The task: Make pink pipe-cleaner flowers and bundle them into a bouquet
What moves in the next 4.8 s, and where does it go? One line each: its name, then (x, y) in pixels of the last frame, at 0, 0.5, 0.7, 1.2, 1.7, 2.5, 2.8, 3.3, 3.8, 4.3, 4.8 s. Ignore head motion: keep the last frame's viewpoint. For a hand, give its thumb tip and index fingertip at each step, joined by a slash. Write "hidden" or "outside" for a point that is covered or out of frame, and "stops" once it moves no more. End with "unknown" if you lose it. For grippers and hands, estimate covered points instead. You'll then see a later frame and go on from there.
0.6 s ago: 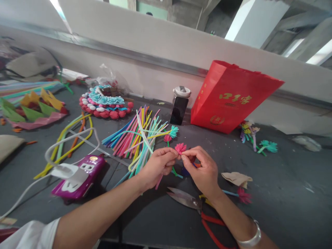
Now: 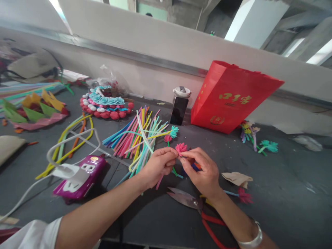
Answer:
blue hot glue gun: (193, 167) (193, 167) (193, 167) (193, 167) (203, 161) (210, 166) stops
left hand: (180, 153)/(177, 158) (175, 148)/(176, 159) (181, 152)/(176, 160) (179, 153)/(179, 161) (177, 154)/(180, 161) (178, 152)/(180, 161) (180, 152)/(180, 162) (180, 153)/(180, 162) stops
right hand: (184, 159)/(181, 157) (211, 193)/(209, 186) (235, 208)/(234, 198) (210, 190)/(210, 179) (204, 166)/(205, 159) (206, 178)/(206, 172) (204, 178)/(204, 172) (204, 177)/(204, 171) (204, 176)/(204, 172) stops

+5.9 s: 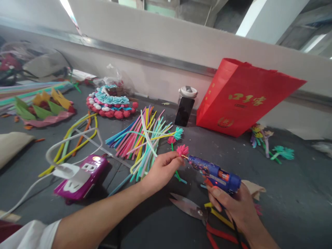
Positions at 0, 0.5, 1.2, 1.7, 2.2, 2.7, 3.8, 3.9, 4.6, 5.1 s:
pink pipe-cleaner flower with pink stem: (182, 151) (182, 151) (182, 152) (182, 151) (182, 150) (183, 150) (182, 151) (182, 150) (177, 146) (179, 146)
blue hot glue gun: (215, 174) (216, 173) (216, 173) (215, 173) (216, 173) (216, 173) hidden hidden (199, 180) (195, 183)
left hand: (183, 159)/(185, 167) (183, 159)/(185, 167) (183, 160)/(184, 168) (183, 160)/(180, 169) (180, 159)/(179, 166) (182, 157)/(182, 164) (180, 156)/(181, 164) (180, 155)/(180, 163) (179, 155)/(180, 160) (182, 156)/(182, 160)

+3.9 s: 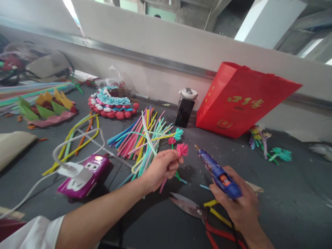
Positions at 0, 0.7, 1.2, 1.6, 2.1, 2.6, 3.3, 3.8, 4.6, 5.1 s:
pink pipe-cleaner flower with pink stem: (182, 150) (178, 146) (180, 146) (181, 148) (186, 153) (187, 159) (187, 160) (187, 161) (186, 153) (189, 157)
left hand: (180, 155)/(180, 163) (180, 155)/(180, 160) (183, 156)/(183, 160) (185, 157)/(184, 163) (186, 159)/(187, 166) (185, 165)/(186, 171) (183, 167)/(187, 175) (183, 168)/(186, 176) (184, 161)/(183, 165) (187, 164)/(185, 169)

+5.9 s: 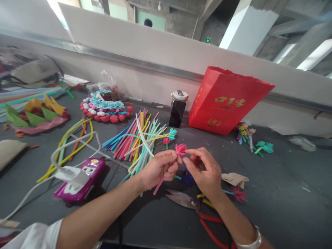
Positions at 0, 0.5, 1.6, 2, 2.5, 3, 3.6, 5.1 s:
pink pipe-cleaner flower with pink stem: (181, 150) (181, 153) (174, 146) (181, 153) (184, 157) (185, 155) stops
left hand: (177, 155)/(179, 162) (179, 160)/(179, 168) (177, 154)/(181, 157) (180, 159)/(182, 165) (179, 163)/(181, 169) (181, 161)/(182, 166) (181, 158)/(181, 161) (182, 156)/(176, 164)
right hand: (187, 159)/(185, 154) (187, 158)/(186, 161) (189, 158)/(189, 155) (181, 163)/(188, 146) (179, 162)/(181, 151) (183, 159)/(181, 152) (192, 155)/(190, 156) (192, 153)/(189, 156)

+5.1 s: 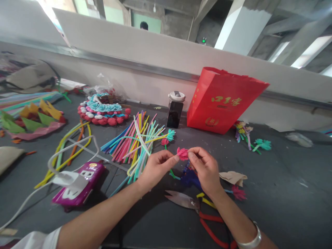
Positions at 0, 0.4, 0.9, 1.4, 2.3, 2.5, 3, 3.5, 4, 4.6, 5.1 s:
left hand: (180, 157)/(175, 165) (178, 157)/(177, 160) (179, 158)/(179, 163) (177, 156)/(178, 159) (180, 159)/(180, 160) (179, 158)/(179, 160) (180, 158)/(179, 162) (176, 154)/(173, 160) stops

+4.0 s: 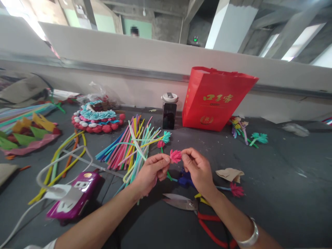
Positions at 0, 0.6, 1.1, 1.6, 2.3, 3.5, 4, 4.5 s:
pink pipe-cleaner flower with pink stem: (175, 156) (176, 155) (173, 154) (175, 156) (175, 155) (185, 181) (191, 193) (164, 158)
left hand: (171, 159)/(169, 164) (171, 158)/(171, 161) (169, 158)/(168, 162) (173, 161)/(171, 166) (173, 159)/(171, 165) (194, 196)/(188, 196) (195, 208)/(192, 211) (169, 165)/(163, 169)
right hand: (183, 155)/(181, 158) (183, 154)/(181, 158) (184, 154)/(182, 152) (182, 155)/(180, 158) (186, 151)/(181, 153) (196, 230)/(189, 238) (194, 247)/outside (234, 246)/(220, 226)

